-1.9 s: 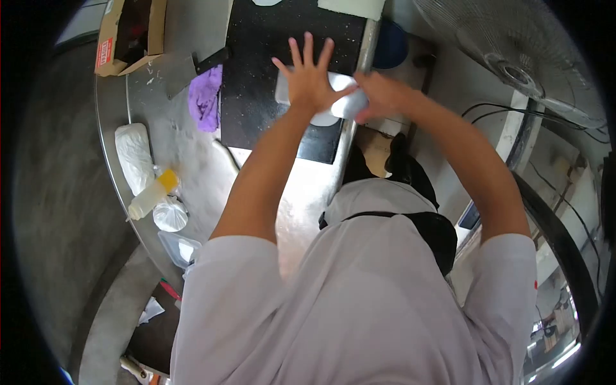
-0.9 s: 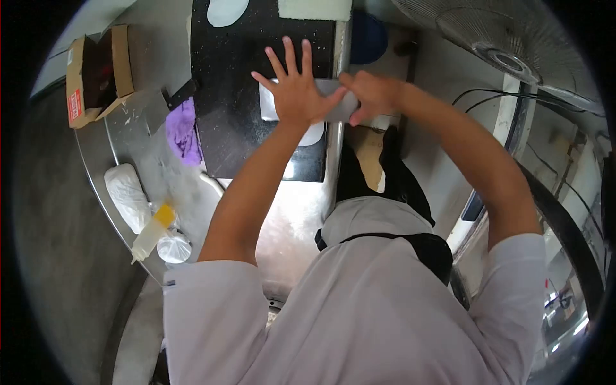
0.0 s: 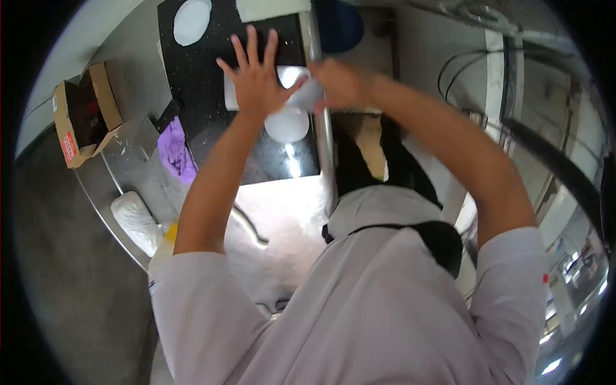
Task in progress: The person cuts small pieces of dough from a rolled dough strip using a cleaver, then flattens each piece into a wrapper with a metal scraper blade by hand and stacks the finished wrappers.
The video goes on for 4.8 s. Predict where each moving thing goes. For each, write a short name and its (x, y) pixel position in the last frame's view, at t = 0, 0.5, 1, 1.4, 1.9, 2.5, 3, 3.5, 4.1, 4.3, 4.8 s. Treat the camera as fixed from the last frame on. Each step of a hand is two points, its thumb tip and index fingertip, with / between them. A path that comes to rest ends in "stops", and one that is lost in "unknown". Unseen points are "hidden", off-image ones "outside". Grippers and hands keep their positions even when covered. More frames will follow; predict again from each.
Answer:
steel cleaver with green handle: (287, 87) (282, 82) (276, 34) (314, 114) (334, 170) (286, 99) (277, 103) (261, 245) (263, 219) (288, 113) (303, 5)
white dough wrapper: (287, 123) (287, 123) (287, 123) (285, 142) (240, 121) (179, 19) (191, 22) stops
white dough wrapper: hidden hidden hidden hidden hidden hidden hidden hidden (259, 242) (262, 171) hidden
rolled white dough strip: (245, 222) (245, 222) (245, 222) (245, 222) (245, 222) (245, 222) (245, 222) (239, 214) (230, 206) stops
left hand: (307, 78)/(275, 31) (302, 73)/(282, 26) (281, 71)/(258, 28) (279, 120)/(280, 115) (233, 114)/(227, 114) (172, 30)/(164, 31) (208, 211)/(204, 210) (271, 255)/(263, 257) (256, 248)/(252, 250) (259, 176)/(255, 171) (307, 83)/(270, 69)
right hand: (316, 112)/(312, 75) (309, 111)/(309, 69) (291, 43)/(294, 29) (331, 141)/(328, 119) (366, 193)/(371, 174) (326, 99)/(331, 82) (320, 101)/(317, 87) (276, 236)/(270, 230) (294, 219)/(291, 207) (329, 150)/(331, 128) (341, 42)/(345, 38)

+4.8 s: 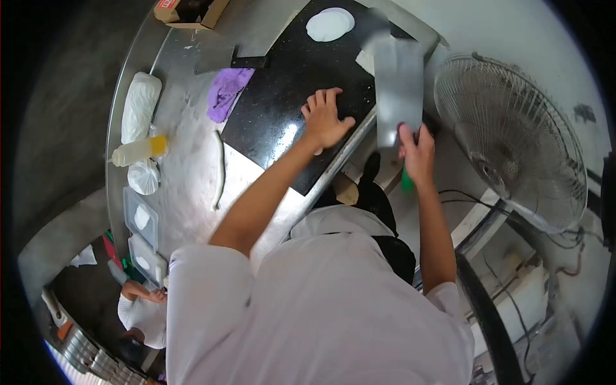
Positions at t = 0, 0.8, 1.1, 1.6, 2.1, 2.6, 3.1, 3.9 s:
steel cleaver with green handle: (398, 91) (395, 72) (396, 160) (326, 156) (328, 152) (333, 147) stops
left hand: (353, 133)/(340, 104) (356, 138)/(348, 111) (350, 138)/(340, 108) (341, 157)/(328, 113) (340, 165)/(354, 123) (346, 157)/(367, 115) (347, 165)/(371, 127) (352, 154)/(360, 107)
right hand: (396, 130)/(399, 129) (394, 94)/(397, 114) (388, 181)/(391, 195) (326, 187)/(340, 168) (329, 177)/(353, 153) (329, 176)/(352, 157) (335, 183)/(359, 162) (340, 180)/(357, 156)

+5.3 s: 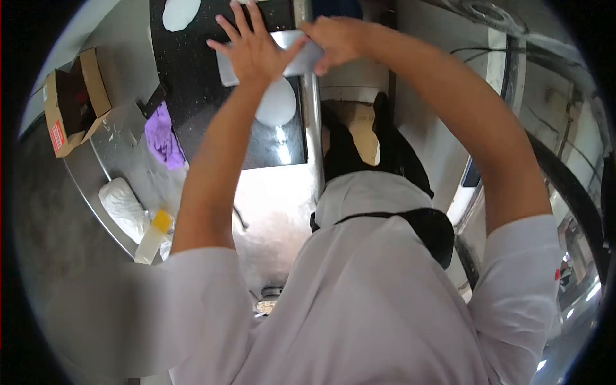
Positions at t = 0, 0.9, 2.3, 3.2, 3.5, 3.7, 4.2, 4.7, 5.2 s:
steel cleaver with green handle: (287, 52) (262, 43) (299, 105) (298, 104) (301, 107) (302, 108) (301, 108) (353, 137) (314, 119)
white dough wrapper: (276, 102) (276, 102) (273, 126) (281, 125) (275, 122) (276, 121) (275, 120) (228, 102) (198, 122)
left hand: (306, 41)/(251, 2) (273, 31)/outside (257, 120)/(257, 112) (268, 120)/(270, 117) (265, 108)/(268, 102) (266, 97)/(272, 92) (267, 107)/(274, 99) (215, 99)/(215, 86) (183, 129)/(177, 124)
right hand: (316, 73)/(305, 36) (289, 63)/(285, 30) (319, 137)/(325, 113) (320, 135)/(325, 112) (319, 136)/(325, 114) (318, 138)/(324, 116) (318, 136)/(327, 117) (378, 170)/(388, 150) (350, 144)/(355, 124)

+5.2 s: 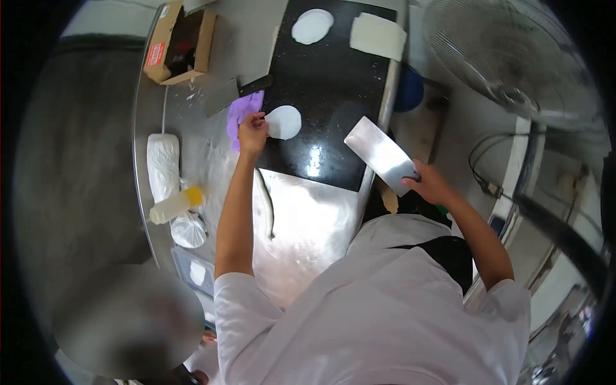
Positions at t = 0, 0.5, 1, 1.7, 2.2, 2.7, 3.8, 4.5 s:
steel cleaver with green handle: (381, 155) (378, 105) (376, 93) (337, 122) (287, 228) (285, 230) (386, 39) (409, 64)
white dough wrapper: (283, 122) (279, 113) (306, 29) stops
white dough wrapper: hidden hidden hidden hidden hidden (275, 248) hidden (355, 137)
rolled white dough strip: (266, 200) (266, 200) (266, 197) (267, 191) (267, 195) (260, 184) stops
left hand: (267, 121)/(264, 115) (263, 104)/(264, 100) (300, 35)/(286, 29) (276, 229)/(264, 227) (289, 244)/(282, 244) (281, 244)/(278, 247) (380, 112)/(343, 91) (362, 83)/(337, 72)
right hand: (403, 182)/(409, 169) (410, 117)/(410, 108) (408, 107)/(410, 99) (372, 131)/(365, 121) (313, 223)/(308, 213) (311, 231)/(303, 217) (399, 52)/(401, 55) (416, 83)/(423, 95)

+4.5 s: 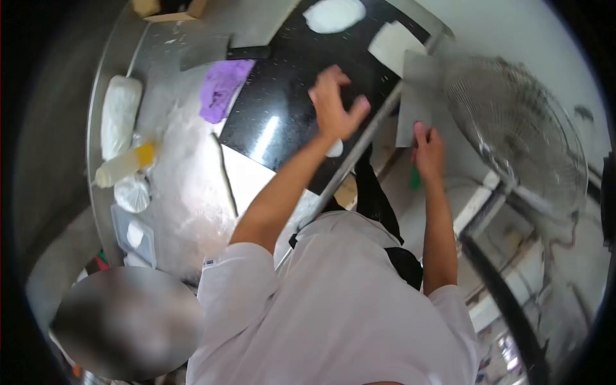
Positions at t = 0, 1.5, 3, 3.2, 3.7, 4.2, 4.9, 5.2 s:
steel cleaver with green handle: (421, 98) (347, 130) (353, 134) (360, 113) (361, 108) (361, 119) (363, 118) (359, 124)
left hand: (368, 100)/(347, 77) (360, 123)/(363, 75) (369, 140)/(370, 91) (377, 115)/(372, 66) (376, 109)/(370, 59) (376, 120)/(375, 70) (372, 130)/(399, 90) (369, 135)/(399, 101)
right hand: (419, 120)/(418, 131) (347, 159)/(364, 132) (360, 172)/(369, 137) (367, 148)/(375, 113) (374, 140)/(382, 106) (376, 148)/(382, 115) (361, 149)/(377, 120) (357, 155)/(376, 125)

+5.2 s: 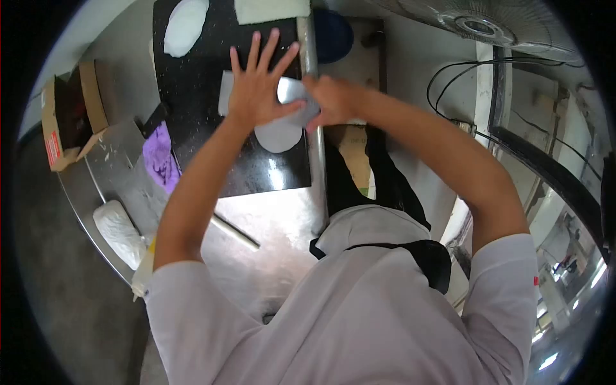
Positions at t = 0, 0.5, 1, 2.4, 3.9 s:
steel cleaver with green handle: (286, 96) (283, 88) (299, 169) (270, 92) (342, 51)
white dough wrapper: (279, 132) (280, 140) (272, 146) (186, 33) (186, 33)
left hand: (305, 99)/(299, 43) (274, 130)/(290, 100) (258, 132)/(261, 125) (168, 178)/(159, 175) (271, 140)/(249, 121)
right hand: (310, 126)/(309, 81) (314, 118)/(306, 89) (333, 188)/(330, 165) (317, 87)/(306, 72) (371, 96)/(371, 82)

